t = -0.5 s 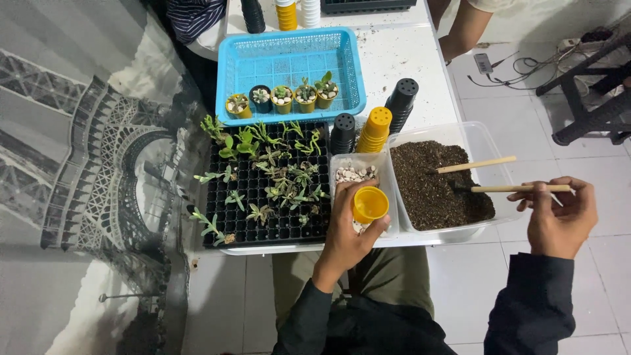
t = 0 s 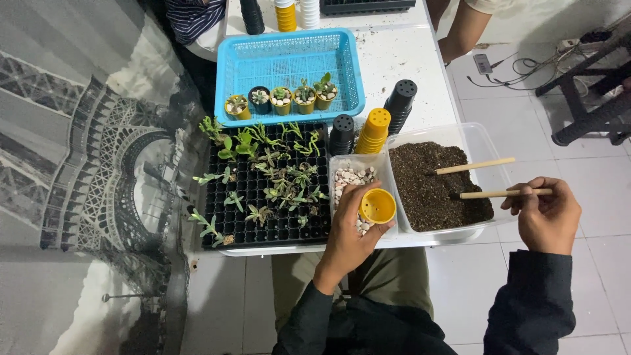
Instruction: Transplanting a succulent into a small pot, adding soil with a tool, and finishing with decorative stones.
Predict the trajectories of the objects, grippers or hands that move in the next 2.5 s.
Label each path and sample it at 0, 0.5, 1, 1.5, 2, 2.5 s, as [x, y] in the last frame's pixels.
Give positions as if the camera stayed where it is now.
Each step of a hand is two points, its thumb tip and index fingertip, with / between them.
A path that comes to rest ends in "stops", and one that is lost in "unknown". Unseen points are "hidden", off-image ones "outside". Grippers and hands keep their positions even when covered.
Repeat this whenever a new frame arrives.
small yellow plastic pot: [378, 206] [380, 205] [380, 197] [411, 184] [422, 190] [424, 189]
mini shovel with wooden handle: [501, 194] [501, 194] [502, 193] [505, 190] [522, 190] [538, 186]
left hand: [393, 221]/[378, 184] [391, 220]/[380, 185] [386, 213]/[374, 178] [415, 202]/[407, 164] [422, 209]/[419, 170] [424, 209]/[418, 169]
right hand: [528, 187]/[532, 189] [528, 190]/[532, 190] [530, 189]/[536, 189] [537, 186]/[549, 191] [559, 187]/[571, 190] [583, 187]/[596, 186]

